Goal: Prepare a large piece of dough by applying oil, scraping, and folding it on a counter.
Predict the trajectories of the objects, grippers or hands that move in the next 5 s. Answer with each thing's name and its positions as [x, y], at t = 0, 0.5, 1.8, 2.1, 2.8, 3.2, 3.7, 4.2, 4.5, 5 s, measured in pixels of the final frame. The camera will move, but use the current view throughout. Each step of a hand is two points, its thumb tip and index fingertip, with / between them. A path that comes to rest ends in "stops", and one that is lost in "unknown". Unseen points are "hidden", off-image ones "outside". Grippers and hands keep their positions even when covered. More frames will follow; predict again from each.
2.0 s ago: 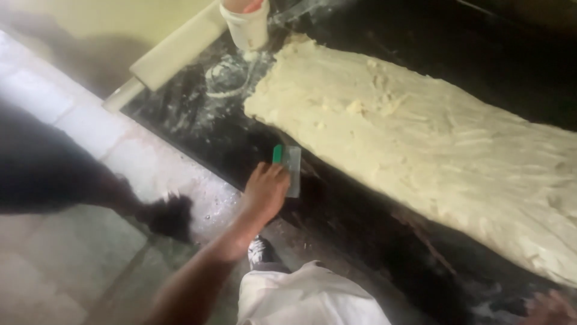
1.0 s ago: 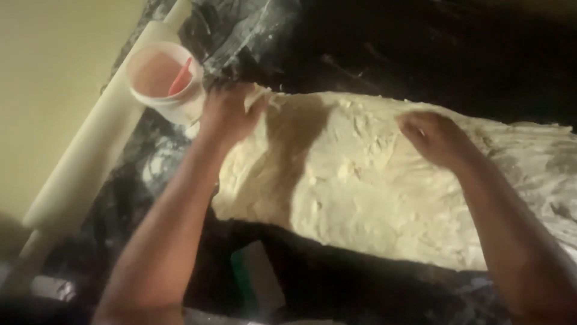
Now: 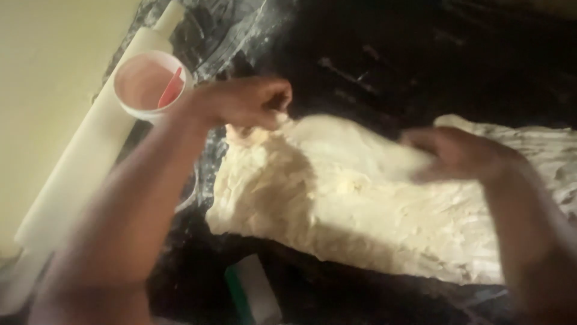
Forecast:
large slab of pale dough: [473, 203] [492, 232] [486, 229] [483, 231] [480, 241] [492, 230] [481, 204] [486, 213] [491, 224] [503, 252]
left hand: [278, 127]/[279, 112] [246, 250]/[250, 240] [282, 268]/[275, 225] [283, 282]/[278, 243] [291, 255]/[274, 224] [287, 218]/[273, 185] [336, 207]/[331, 166] [331, 226]/[360, 204] [342, 279]/[362, 242] [297, 252]/[291, 209]
right hand: [404, 177]/[402, 137] [405, 300]/[392, 255] [331, 280]/[332, 240] [330, 277]/[332, 238] [329, 277]/[332, 239] [354, 262]/[345, 234] [370, 176]/[384, 143] [372, 227]/[365, 198] [350, 282]/[365, 240] outside/[360, 277]

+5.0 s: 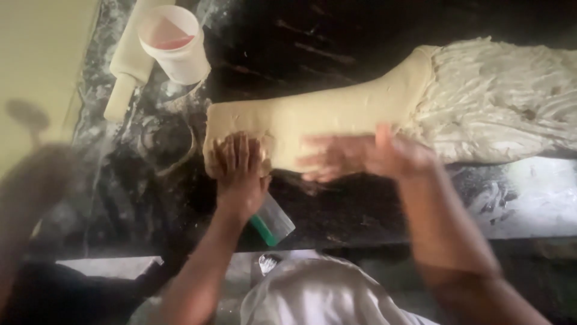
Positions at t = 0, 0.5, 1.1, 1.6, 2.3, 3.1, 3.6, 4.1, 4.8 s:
large slab of pale dough: [410, 113] [411, 109] [411, 117] [415, 117] [417, 119] [465, 92] [446, 107] [447, 113] [421, 117]
left hand: [267, 178]/[255, 140] [272, 178]/[251, 139] [249, 128]/[234, 110] [260, 127]/[245, 102] [250, 131]/[236, 109] [434, 96]/[422, 74] [401, 83]/[402, 66] [428, 175]/[434, 162] [398, 203]/[387, 165]
right hand: [383, 126]/[305, 138] [376, 115]/[329, 131] [258, 129]/[251, 88] [374, 209]/[343, 196] [372, 193]/[375, 166] [443, 66]/[433, 47] [426, 64]/[416, 54] [462, 180]/[448, 162] [416, 197]/[407, 162]

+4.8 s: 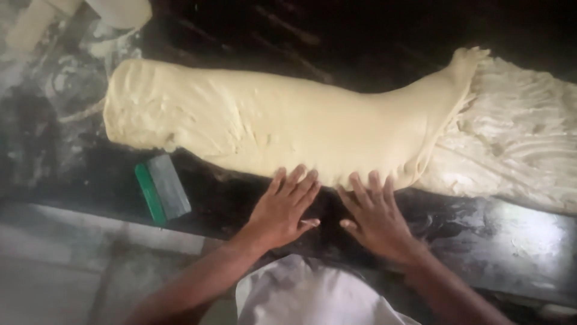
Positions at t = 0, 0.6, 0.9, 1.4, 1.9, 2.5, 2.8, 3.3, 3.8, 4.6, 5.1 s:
large slab of pale dough: [365, 140] [357, 138] [376, 145] [374, 150] [370, 148] [367, 146] [385, 139] [408, 137] [409, 135] [412, 147] [435, 146]
left hand: [315, 225]/[316, 183] [310, 220]/[313, 181] [273, 186]/[309, 134] [294, 156]/[353, 146] [359, 137]/[367, 107] [321, 164]/[326, 122] [288, 150]/[317, 107] [325, 140]/[377, 112] [357, 137]/[343, 104] [414, 134]/[418, 113] [430, 187]/[441, 176]
right hand: [341, 223]/[341, 185] [357, 214]/[353, 190] [388, 232]/[388, 211] [394, 246]/[400, 225] [402, 252]/[404, 233] [423, 272]/[426, 253] [451, 262]/[452, 248] [487, 233]/[480, 220] [484, 223]/[478, 213] [432, 93]/[425, 74] [508, 183]/[494, 166]

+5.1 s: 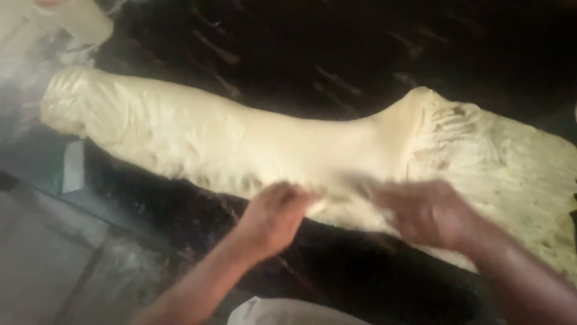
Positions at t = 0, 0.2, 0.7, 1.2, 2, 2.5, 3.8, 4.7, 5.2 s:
large slab of pale dough: [311, 162] [307, 175] [308, 173] [304, 173] [311, 154] [291, 152] [298, 145] [306, 166] [297, 162]
left hand: [305, 205]/[319, 196] [306, 250]/[316, 240] [313, 253]/[321, 228] [287, 247]/[292, 218] [298, 234]/[301, 200] [316, 248]/[319, 218] [272, 224]/[268, 198] [393, 166]/[376, 145] [371, 138]/[371, 120]
right hand: [388, 217]/[369, 194] [379, 263]/[367, 248] [361, 266]/[363, 239] [312, 257]/[315, 220] [354, 218]/[354, 190] [394, 231]/[399, 209] [385, 162]/[371, 157] [452, 155]/[450, 137] [403, 119]/[400, 95]

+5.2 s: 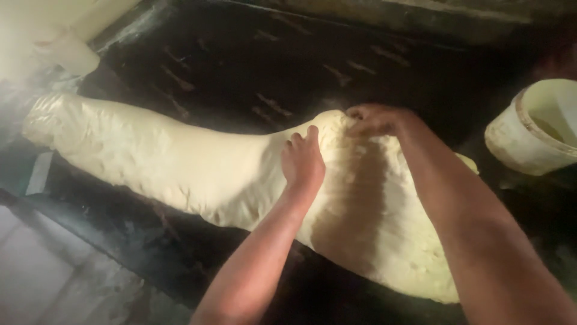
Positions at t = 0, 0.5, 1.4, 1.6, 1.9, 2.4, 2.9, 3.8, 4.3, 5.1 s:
large slab of pale dough: [243, 179] [239, 174] [232, 162] [230, 168] [225, 161] [216, 159] [211, 167] [246, 160] [230, 170] [230, 178]
left hand: [312, 153]/[311, 135] [298, 253]/[307, 243] [319, 275]/[335, 239] [312, 267]/[334, 239] [321, 259]/[342, 228] [297, 237]/[310, 205] [307, 242]/[319, 205] [315, 188]/[352, 177] [417, 235]/[411, 203] [367, 297]/[384, 290]
right hand: [346, 134]/[349, 113] [456, 301]/[412, 273] [336, 278]/[346, 239] [345, 276]/[347, 240] [340, 255]/[348, 222] [313, 241]/[331, 210] outside/[355, 312] outside [504, 279]/[513, 259] [425, 316]/[420, 308]

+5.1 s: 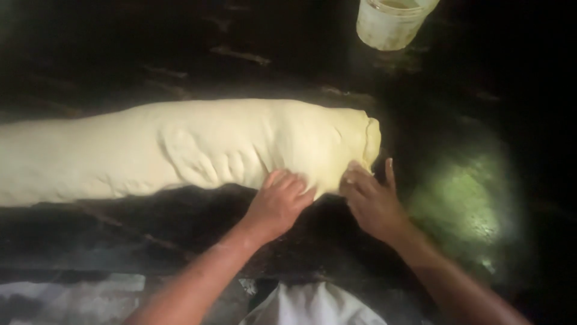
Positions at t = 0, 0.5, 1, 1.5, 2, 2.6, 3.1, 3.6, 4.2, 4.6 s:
large slab of pale dough: [122, 155] [128, 155] [140, 146] [137, 144] [143, 131] [145, 157] [142, 171] [152, 169] [177, 159] [171, 158]
left hand: [305, 202]/[315, 188] [323, 229]/[322, 183] [329, 196]/[323, 155] [324, 201]/[324, 168] [308, 187]/[301, 163] [295, 191]/[289, 159] [344, 210]/[346, 169] [210, 230]/[194, 209] [202, 241]/[181, 224] [203, 239]/[189, 227]
right hand: [351, 196]/[346, 191] [327, 222]/[331, 174] [329, 189]/[329, 145] [345, 167]/[338, 144] [295, 109]/[303, 77] [367, 186]/[384, 159] [352, 91]/[359, 53] [352, 121]/[362, 100] [439, 158]/[453, 155] [411, 124]/[448, 123]

